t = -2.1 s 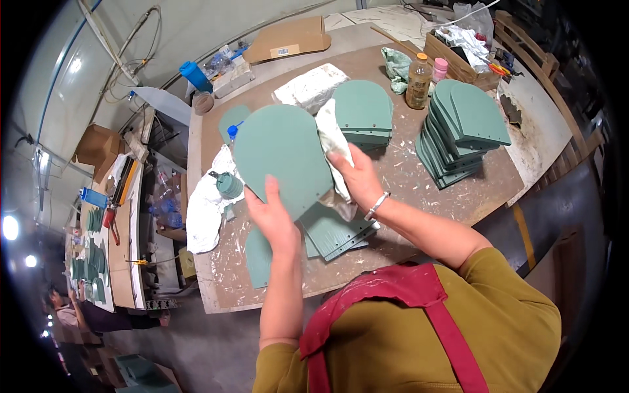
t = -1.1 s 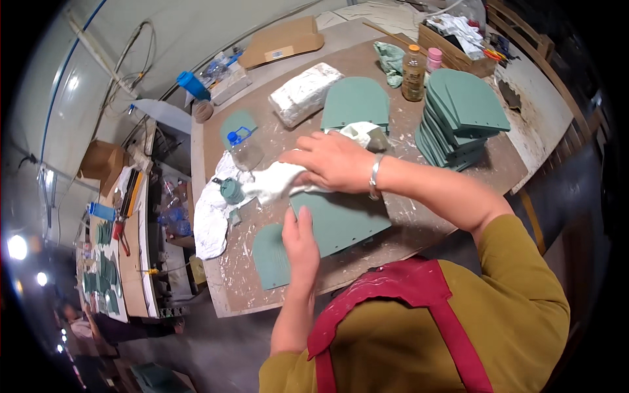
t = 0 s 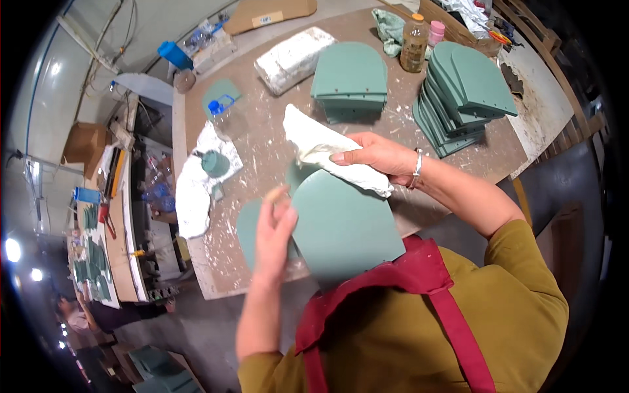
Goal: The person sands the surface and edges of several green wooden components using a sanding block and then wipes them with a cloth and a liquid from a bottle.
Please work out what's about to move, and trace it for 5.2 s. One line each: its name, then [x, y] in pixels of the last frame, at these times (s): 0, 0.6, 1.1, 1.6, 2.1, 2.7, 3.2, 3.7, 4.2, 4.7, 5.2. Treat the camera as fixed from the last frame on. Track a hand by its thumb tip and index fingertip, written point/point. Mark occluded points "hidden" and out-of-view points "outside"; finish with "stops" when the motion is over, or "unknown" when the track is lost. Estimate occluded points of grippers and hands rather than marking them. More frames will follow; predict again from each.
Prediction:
white wiping cloth: [329, 152] [339, 160] [338, 166] [344, 144] [315, 169] [326, 168] [349, 176] [333, 174] [334, 153] [303, 205] [345, 142]
green arched wooden panel: [344, 226] [345, 228] [345, 231] [341, 229] [348, 239] [350, 235] [346, 237] [369, 233] [333, 231] [321, 215] [281, 146]
left hand: [293, 209]/[291, 188] [325, 185]/[326, 185] [325, 187]/[325, 185] [317, 199]/[322, 188] [325, 214]/[323, 193] [328, 210]/[325, 191] [318, 192]/[325, 194] [322, 225]/[329, 217] [361, 201]/[384, 191] [325, 210]/[317, 191] [257, 160]/[253, 147]
right hand: [334, 156]/[324, 156] [342, 163]/[330, 166] [340, 167]/[329, 171] [350, 147]/[339, 152] [325, 186]/[320, 177] [336, 173]/[329, 168] [355, 188]/[345, 178] [346, 185]/[344, 175] [335, 173]/[322, 157] [324, 198]/[287, 184] [338, 146]/[331, 147]

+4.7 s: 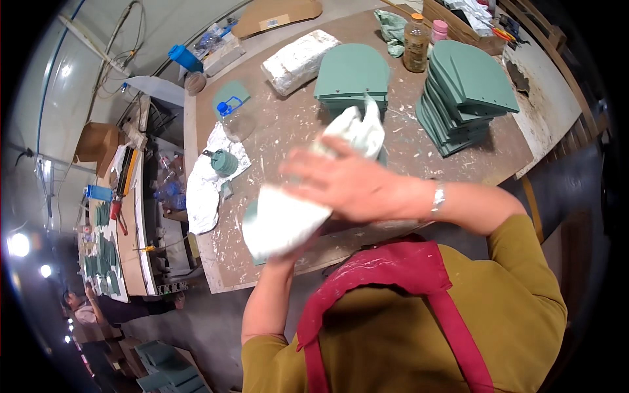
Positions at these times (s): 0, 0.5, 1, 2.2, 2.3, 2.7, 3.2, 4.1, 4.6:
white wiping cloth: [300, 201] [343, 142] [308, 191] [372, 129] [372, 131] [304, 146] [315, 138] [261, 187] [250, 167]
green arched wooden panel: [319, 211] [281, 147] [279, 156] [266, 232] stops
left hand: [325, 207]/[317, 190] [259, 159]/[256, 148] [251, 184]/[263, 170] [236, 234]/[243, 234] [242, 235]/[244, 235] [301, 218]/[298, 211] [365, 232]/[359, 203] [263, 209]/[258, 199] [249, 206]/[243, 198]
right hand: [321, 195]/[285, 181] [336, 146]/[330, 147] [302, 223]/[273, 185] [379, 116]/[374, 119] [377, 123]/[372, 122] [313, 143]/[309, 129] [321, 140]/[317, 134] [267, 207]/[265, 199] [252, 166]/[252, 164]

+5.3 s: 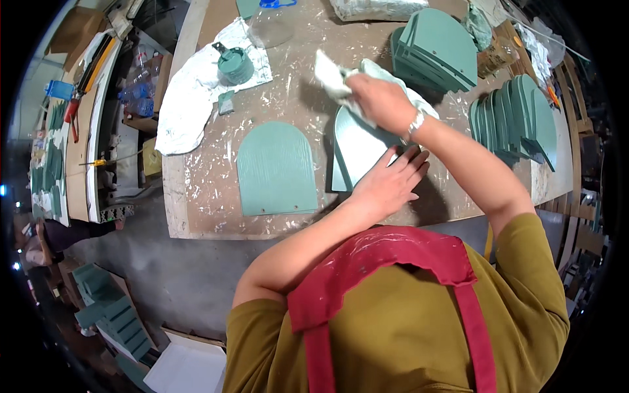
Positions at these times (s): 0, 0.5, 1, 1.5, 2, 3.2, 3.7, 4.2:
white wiping cloth: [346, 84] [456, 121] [478, 192] [460, 186] [450, 192] [465, 170] [462, 169] [483, 176]
bottle with orange cap: [496, 57] [496, 57] [496, 57] [496, 57] [492, 38] [425, 138] [429, 133] [451, 145]
left hand: [415, 195]/[423, 162] [444, 132]/[432, 113] [503, 175]/[503, 172] [496, 54]/[474, 25] [492, 52]/[482, 37] [411, 154]/[451, 127] [420, 153]/[459, 128] [439, 167]/[469, 124]
right hand: [352, 99]/[353, 90] [477, 117]/[460, 98] [488, 174]/[466, 161] [469, 184]/[459, 170] [455, 197]/[443, 185] [483, 165]/[464, 150] [484, 162]/[463, 146] [506, 168]/[487, 147]

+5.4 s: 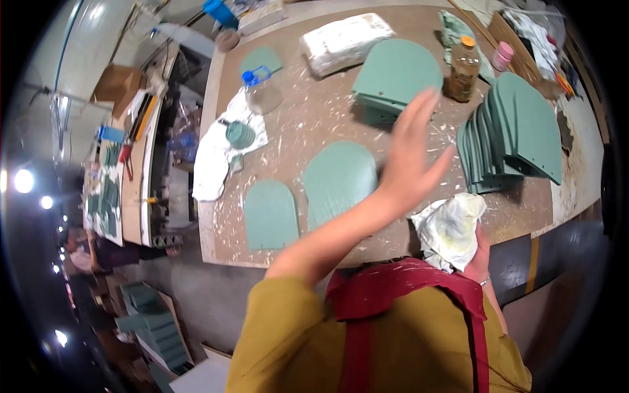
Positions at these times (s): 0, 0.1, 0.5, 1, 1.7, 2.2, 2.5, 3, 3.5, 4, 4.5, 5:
white wiping cloth: [449, 231] [438, 226] [289, 158] [271, 215] [392, 164] [322, 144] [329, 128] [335, 195] [340, 184] [317, 225] [380, 178] [380, 136]
left hand: [449, 150]/[432, 94] [344, 200]/[342, 174] [264, 222]/[249, 208] [269, 222]/[255, 205] [348, 251]/[352, 232] [386, 235]/[394, 205] [385, 234]/[394, 206] [318, 179]/[309, 156] [326, 177]/[320, 154] [323, 175]/[318, 153] [382, 229]/[380, 197] [375, 220]/[379, 194]
right hand: [478, 221]/[455, 208] [466, 213]/[441, 202] [284, 155]/[288, 155] [277, 224]/[275, 209] [389, 160]/[391, 145] [321, 159]/[331, 142] [325, 140]/[337, 130] [347, 201]/[346, 189] [353, 196]/[343, 184] [333, 229]/[325, 223] [386, 181]/[380, 169] [377, 132]/[374, 121]

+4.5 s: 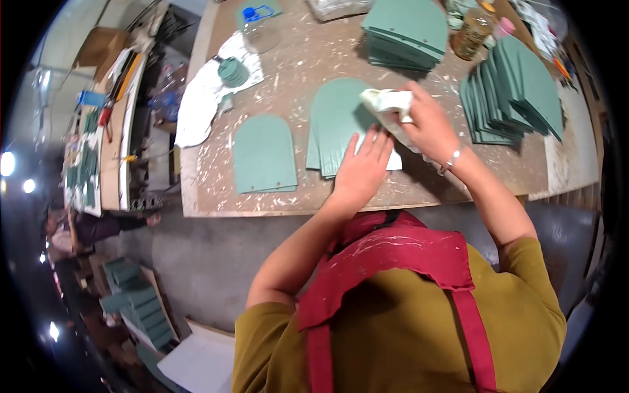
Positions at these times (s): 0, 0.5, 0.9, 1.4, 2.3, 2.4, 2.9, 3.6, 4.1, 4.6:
white wiping cloth: [391, 110] [389, 74] [398, 79] [301, 141] [389, 137] [392, 124] [363, 152] [391, 170] [367, 167] [433, 160]
green arched wooden panel: [352, 125] [352, 125] [338, 127] [350, 119] [349, 127] [356, 126] stops
left hand: [386, 171]/[387, 134] [383, 156]/[392, 124] [312, 143]/[308, 125] [326, 151]/[317, 134] [319, 151]/[322, 142] [311, 158]/[320, 158] [342, 98]/[333, 80] [344, 97]/[335, 81] [345, 100]/[337, 81] [350, 115]/[344, 95]
right hand: [397, 113]/[392, 100] [387, 68]/[383, 60] [396, 74]/[391, 66] [312, 130]/[304, 123] [398, 143]/[388, 130] [401, 130]/[392, 118] [379, 160]/[369, 150] [406, 172]/[394, 163] [387, 175]/[376, 166] [431, 160]/[427, 146]

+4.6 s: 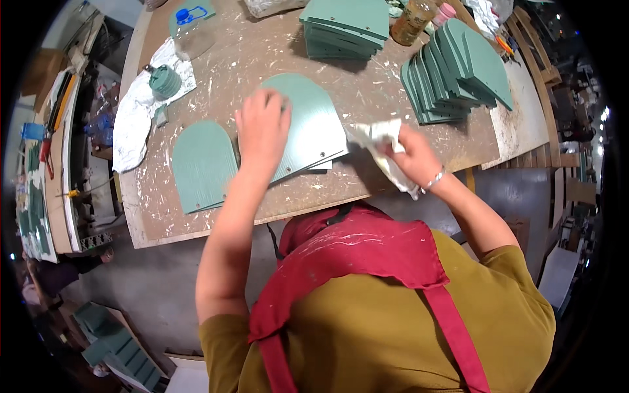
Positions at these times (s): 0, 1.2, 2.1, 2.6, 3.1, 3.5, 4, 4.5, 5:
white wiping cloth: [383, 147] [348, 146] [290, 154] [308, 170] [297, 67] [291, 69] [319, 69] [316, 129] [365, 111]
green arched wooden panel: [301, 125] [301, 125] [301, 125] [301, 125] [301, 125] [301, 125] [301, 125] [289, 121] [292, 127]
left hand: [291, 113]/[283, 92] [311, 162]/[306, 129] [282, 96]/[273, 76] [284, 98]/[277, 78] [279, 95]/[274, 79] [282, 95]/[277, 80] [242, 105]/[232, 94] [238, 168]/[239, 173] [364, 161]/[360, 161]
right hand: [382, 148]/[375, 134] [352, 146]/[342, 133] [310, 162]/[304, 155] [328, 177]/[321, 168] [306, 70]/[305, 64] [301, 76]/[300, 69] [314, 72]/[314, 65] [317, 132]/[315, 119] [357, 110]/[347, 108]

